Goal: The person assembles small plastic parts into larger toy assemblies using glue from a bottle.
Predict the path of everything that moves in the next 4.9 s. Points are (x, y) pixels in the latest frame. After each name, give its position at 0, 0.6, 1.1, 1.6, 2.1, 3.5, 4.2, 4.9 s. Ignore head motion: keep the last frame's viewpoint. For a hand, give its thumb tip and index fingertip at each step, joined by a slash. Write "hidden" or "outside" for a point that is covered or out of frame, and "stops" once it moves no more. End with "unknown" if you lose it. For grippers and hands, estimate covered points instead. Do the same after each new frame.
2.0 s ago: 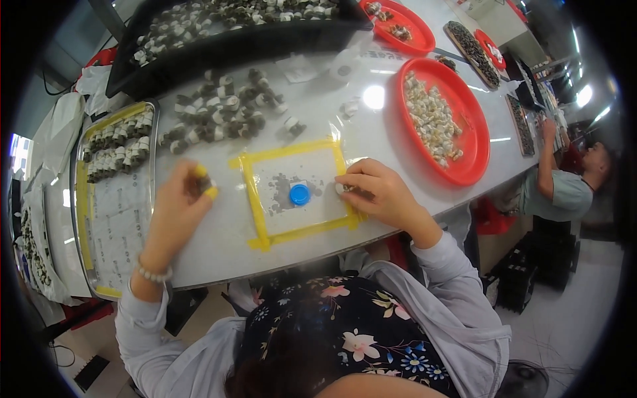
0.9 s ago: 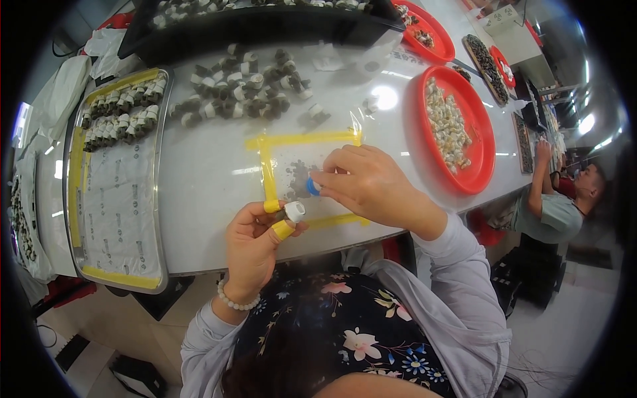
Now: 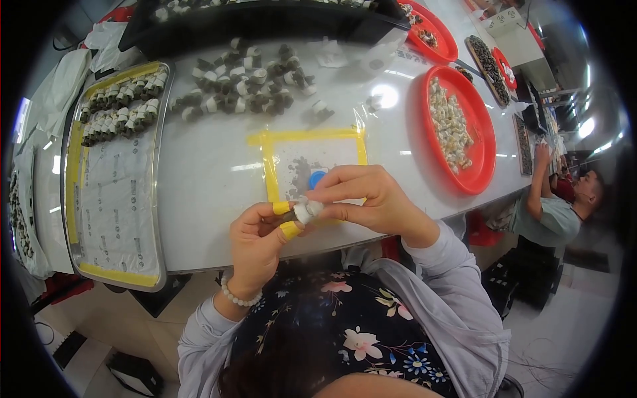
white and dark olive toy body: (297, 213) (302, 217) (290, 216) (234, 218) (139, 151) (145, 145) stops
white and dark olive toy body: hidden hidden hidden hidden hidden (281, 207) (299, 209) (297, 209)
small white toy head: (314, 207) (316, 213) (306, 209) (248, 202) (146, 139) (148, 134) stops
small white toy head: hidden hidden hidden hidden (368, 172) (322, 181) (324, 181) (313, 203)
left hand: (294, 225)/(291, 206) (300, 229)/(298, 213) (289, 224)/(281, 204) (232, 232)/(221, 208) (141, 162)/(135, 149) (274, 216)/(269, 197) (294, 221)/(289, 199) (293, 223)/(289, 204)
right hand: (326, 216)/(311, 197) (326, 221)/(313, 205) (409, 163)/(410, 146) (476, 160)/(477, 153) (377, 182)/(371, 167) (334, 188)/(326, 178) (337, 187)/(327, 174) (324, 211)/(313, 193)

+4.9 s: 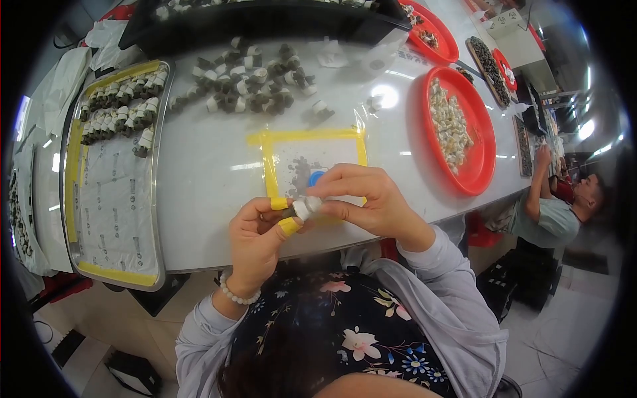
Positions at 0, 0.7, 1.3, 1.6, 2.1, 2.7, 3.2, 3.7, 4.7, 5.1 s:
white and dark olive toy body: (297, 210) (268, 213) (113, 183) (128, 153) (132, 152) (137, 150) stops
white and dark olive toy body: hidden hidden hidden hidden hidden (240, 164) (266, 212) (273, 212) (295, 212) (295, 214)
small white toy head: (313, 204) (285, 205) (171, 160) (132, 143) (134, 141) stops
small white toy head: hidden hidden hidden (375, 168) (356, 174) (355, 184) (331, 184) (322, 182) (321, 195) (311, 210)
left hand: (292, 223)/(288, 204) (264, 225)/(258, 202) (115, 188)/(106, 174) (130, 164)/(122, 150) (177, 158)/(173, 125) (227, 180)/(232, 157) (254, 206)/(267, 195) (262, 211)/(271, 198) (289, 225)/(288, 201) (290, 225)/(291, 205)
right hand: (324, 212)/(313, 194) (389, 173)/(385, 158) (471, 150)/(472, 143) (378, 172)/(384, 161) (368, 176)/(360, 164) (358, 194)/(360, 182) (337, 194)/(333, 179) (331, 193)/(325, 181) (332, 202)/(324, 182) (321, 218)/(310, 200)

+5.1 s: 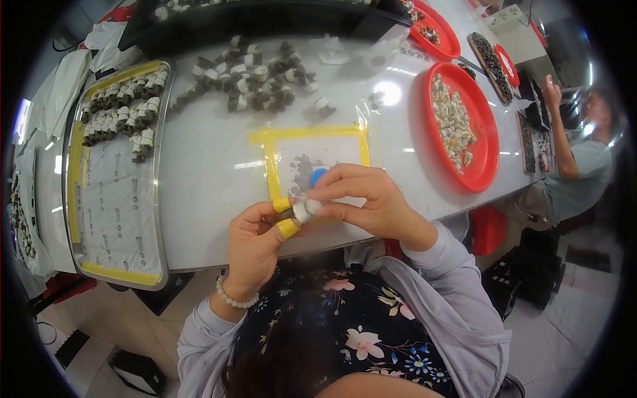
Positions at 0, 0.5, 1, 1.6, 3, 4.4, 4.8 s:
white and dark olive toy body: (297, 212) (292, 217) (163, 207) (126, 158) stops
white and dark olive toy body: (178, 101) (178, 101) (178, 101) (178, 101) (241, 195) (296, 217) (302, 222)
small white toy head: (313, 207) (310, 212) (178, 194) (131, 146) stops
small white toy head: hidden hidden hidden (364, 159) (330, 181) (316, 214) (311, 219)
left hand: (292, 222)/(293, 203) (293, 227)/(295, 213) (163, 221)/(149, 199) (128, 170)/(119, 157) (224, 201)/(233, 177) (295, 225)/(295, 206) (301, 226)/(298, 213)
right hand: (323, 215)/(312, 197) (320, 216)/(310, 197) (466, 153)/(468, 153) (373, 165)/(370, 150) (338, 186)/(330, 176) (328, 220)/(316, 201) (325, 223)/(309, 206)

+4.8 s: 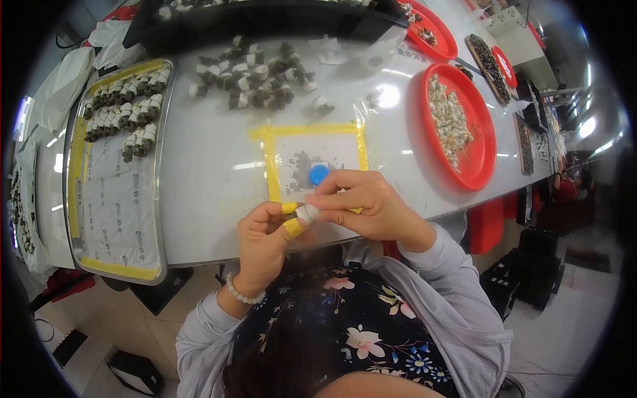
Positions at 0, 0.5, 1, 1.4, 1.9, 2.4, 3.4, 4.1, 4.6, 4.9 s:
white and dark olive toy body: (302, 216) (228, 210) (99, 209) (103, 176) (119, 155) (131, 147) (121, 147) stops
white and dark olive toy body: (197, 90) (197, 90) (197, 90) (197, 90) (197, 90) (197, 90) (266, 207) (294, 206) stops
small white toy head: (311, 211) (257, 202) (107, 197) (111, 174) (119, 142) (132, 132) (122, 136) stops
small white toy head: hidden hidden hidden (390, 158) (369, 162) (366, 169) (334, 178) (323, 176) (322, 176) (316, 194)
left hand: (300, 221)/(298, 208) (229, 214)/(224, 196) (97, 211)/(92, 197) (109, 174)/(102, 170) (123, 164)/(115, 149) (140, 150)/(131, 131) (268, 222)/(256, 192) (296, 222)/(286, 200) (298, 219)/(291, 195) (297, 219)/(290, 194)
right hand: (324, 218)/(309, 201) (424, 156)/(425, 143) (469, 136)/(469, 133) (392, 164)/(395, 150) (380, 167)/(376, 152) (370, 178)/(368, 163) (346, 184)/(339, 169) (337, 185)/(324, 172) (336, 185)/(325, 172) (330, 203)/(315, 183)

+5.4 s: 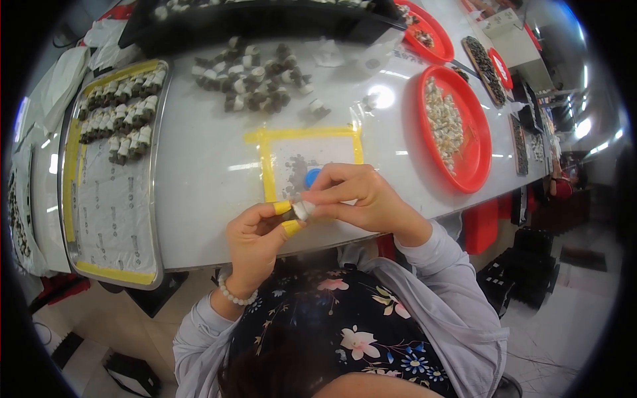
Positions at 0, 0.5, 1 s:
white and dark olive toy body: (296, 212) (197, 214) (89, 195)
small white toy head: (308, 207) (215, 203) (93, 183)
left hand: (293, 224)/(287, 206) (200, 227)/(187, 207) (94, 206)/(85, 193)
right hand: (318, 211)/(304, 195) (447, 147)/(449, 136) (466, 135)/(466, 133)

